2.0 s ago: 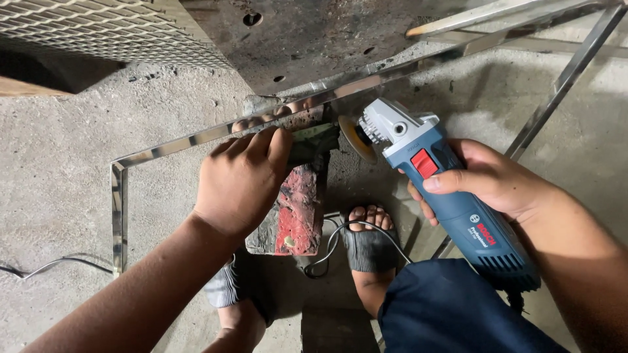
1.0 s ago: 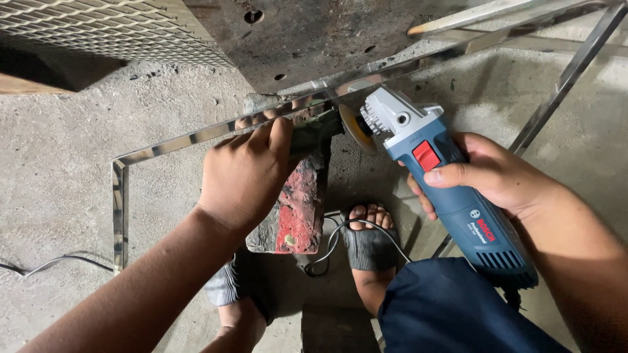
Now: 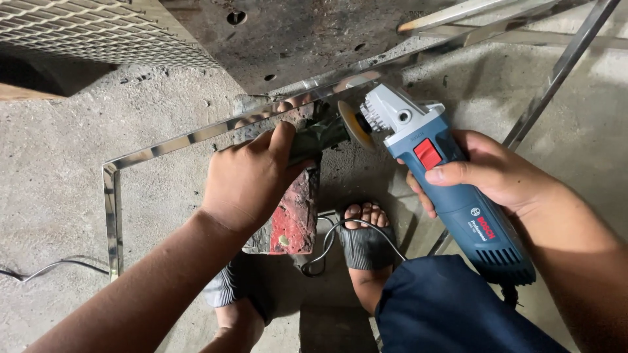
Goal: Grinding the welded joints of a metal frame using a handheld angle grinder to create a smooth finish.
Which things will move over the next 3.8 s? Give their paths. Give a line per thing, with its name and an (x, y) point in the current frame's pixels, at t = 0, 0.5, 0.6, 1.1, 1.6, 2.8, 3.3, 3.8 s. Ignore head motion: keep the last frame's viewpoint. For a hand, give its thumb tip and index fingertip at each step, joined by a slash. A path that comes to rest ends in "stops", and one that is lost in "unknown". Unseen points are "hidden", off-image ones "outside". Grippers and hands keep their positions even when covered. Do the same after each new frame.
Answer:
blue Bosch angle grinder: (449, 181) (450, 183) (450, 183) (448, 185) (462, 158) (458, 151) (440, 144) (443, 143)
green polishing compound bar: (299, 142) (298, 144) (298, 143) (298, 145) (282, 174) (269, 181) stops
left hand: (310, 162)/(283, 142) (310, 161)/(282, 142) (310, 161)/(281, 141) (308, 162)/(282, 140) (292, 190)/(274, 168) (229, 259)/(218, 245) (131, 267)/(122, 255) (130, 267)/(125, 250)
right hand: (432, 180)/(404, 166) (432, 182)/(404, 168) (432, 181)/(404, 167) (428, 184)/(413, 172) (438, 178)/(442, 165) (431, 182)/(422, 171) (413, 163)/(429, 138) (416, 161)/(440, 135)

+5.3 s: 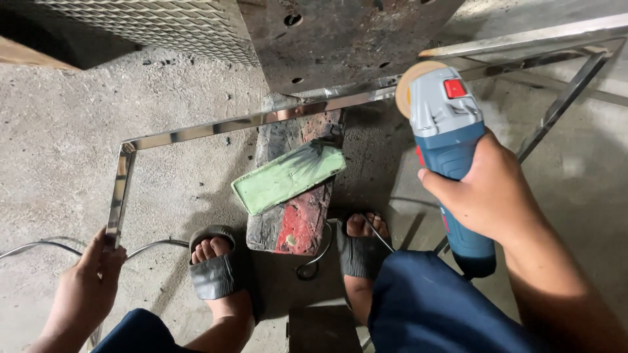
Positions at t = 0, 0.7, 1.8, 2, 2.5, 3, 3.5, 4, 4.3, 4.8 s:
blue Bosch angle grinder: (452, 161) (459, 157) (477, 159) (468, 167) (472, 151) (462, 154) (454, 152) (447, 153) (449, 154) (485, 157)
left hand: (121, 258)/(111, 229) (116, 269)/(103, 229) (115, 271)/(104, 235) (117, 272)/(103, 235) (116, 272)/(104, 237) (118, 273)/(105, 235) (118, 275)/(109, 237) (118, 273)/(104, 236) (116, 271)/(104, 234) (317, 260)/(312, 215)
right hand: (426, 173)/(450, 144) (431, 167)/(459, 148) (448, 171)/(490, 153) (441, 179)/(480, 158) (444, 162)/(488, 148) (436, 165)/(475, 142) (426, 164)/(467, 141) (422, 165)/(464, 148) (423, 160)/(461, 147) (462, 164)/(463, 141)

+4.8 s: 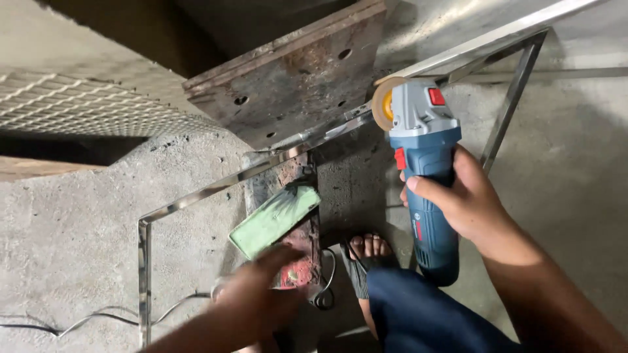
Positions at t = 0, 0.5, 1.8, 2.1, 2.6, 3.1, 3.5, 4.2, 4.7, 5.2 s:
blue Bosch angle grinder: (429, 172) (405, 177) (401, 168) (404, 168) (405, 169) (389, 178) (396, 173) (378, 173) (378, 170) (362, 175)
left hand: (313, 291)/(305, 250) (451, 258)/(428, 221) (447, 252)/(428, 219) (446, 250)/(429, 225) (455, 248)/(435, 218) (450, 251)/(429, 221) (442, 257)/(422, 227) (434, 243)/(409, 209) (433, 243)/(407, 206) (426, 240)/(402, 210)
right hand: (409, 182)/(409, 161) (391, 204)/(399, 171) (384, 185)/(386, 172) (386, 185)/(389, 172) (391, 187)/(391, 169) (378, 196)/(377, 176) (384, 188)/(384, 173) (367, 190)/(367, 170) (366, 188)/(368, 170) (351, 194)/(350, 173)

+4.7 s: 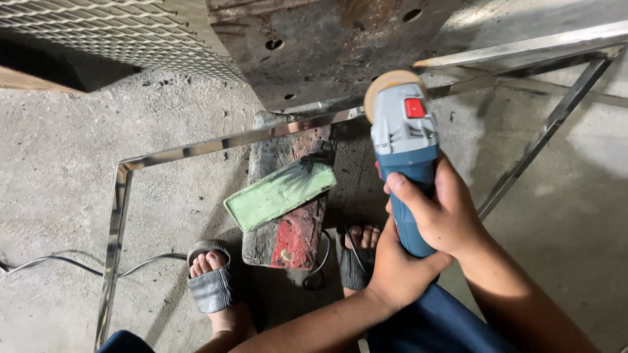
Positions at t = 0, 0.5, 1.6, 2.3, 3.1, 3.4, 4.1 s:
blue Bosch angle grinder: (406, 162) (387, 164) (369, 166) (370, 165) (380, 163) (367, 165) (377, 166)
left hand: (448, 251)/(425, 206) (441, 247)/(417, 209) (432, 241)/(407, 208) (430, 239)/(408, 211) (432, 242)/(411, 210) (426, 243)/(401, 211) (430, 245)/(404, 208)
right hand: (393, 179)/(395, 159) (375, 183)/(376, 158) (356, 187)/(364, 155) (357, 187)/(364, 160) (363, 183)/(370, 169) (351, 188)/(357, 165) (360, 186)/(363, 172)

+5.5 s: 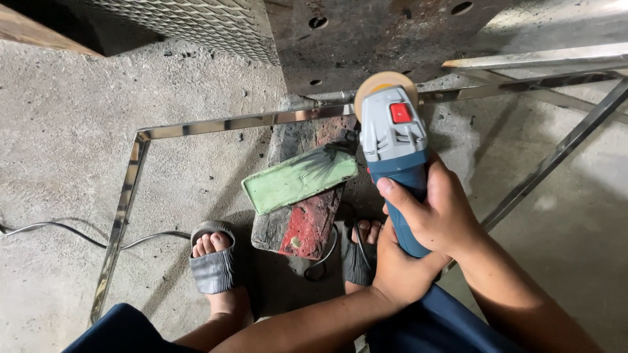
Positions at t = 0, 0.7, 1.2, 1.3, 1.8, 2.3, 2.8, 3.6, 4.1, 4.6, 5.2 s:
blue Bosch angle grinder: (397, 163) (403, 163) (403, 164) (403, 164) (402, 164) (429, 177) (431, 160) (436, 160) (437, 160) (430, 170) (439, 159)
left hand: (450, 244)/(425, 209) (454, 246)/(428, 210) (454, 247)/(426, 208) (455, 247)/(426, 207) (453, 246)/(426, 209) (462, 264)/(440, 221) (469, 248)/(443, 209) (466, 247)/(443, 214) (462, 247)/(441, 212) (458, 254)/(436, 220) (461, 245)/(440, 211)
right hand: (384, 184)/(392, 163) (389, 182)/(389, 164) (390, 183)/(392, 159) (389, 185)/(392, 166) (388, 185)/(393, 168) (412, 194)/(413, 181) (403, 187)/(424, 158) (410, 184)/(436, 161) (410, 183)/(436, 156) (403, 194)/(428, 170) (411, 182)/(437, 160)

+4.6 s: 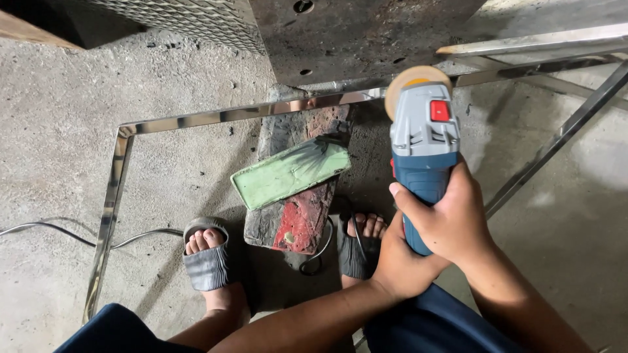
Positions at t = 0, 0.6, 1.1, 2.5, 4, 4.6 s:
blue Bosch angle grinder: (425, 163) (434, 152) (430, 150) (426, 164) (424, 150) (414, 152)
left hand: (454, 248)/(432, 214) (456, 239)/(436, 204) (452, 237)/(432, 196) (450, 245)/(430, 208) (449, 236)/(429, 201) (444, 236)/(425, 200)
right hand: (398, 188)/(423, 163) (406, 176)/(432, 152) (401, 174)/(427, 147) (398, 183)/(426, 157) (393, 171)/(420, 147) (387, 176)/(420, 162)

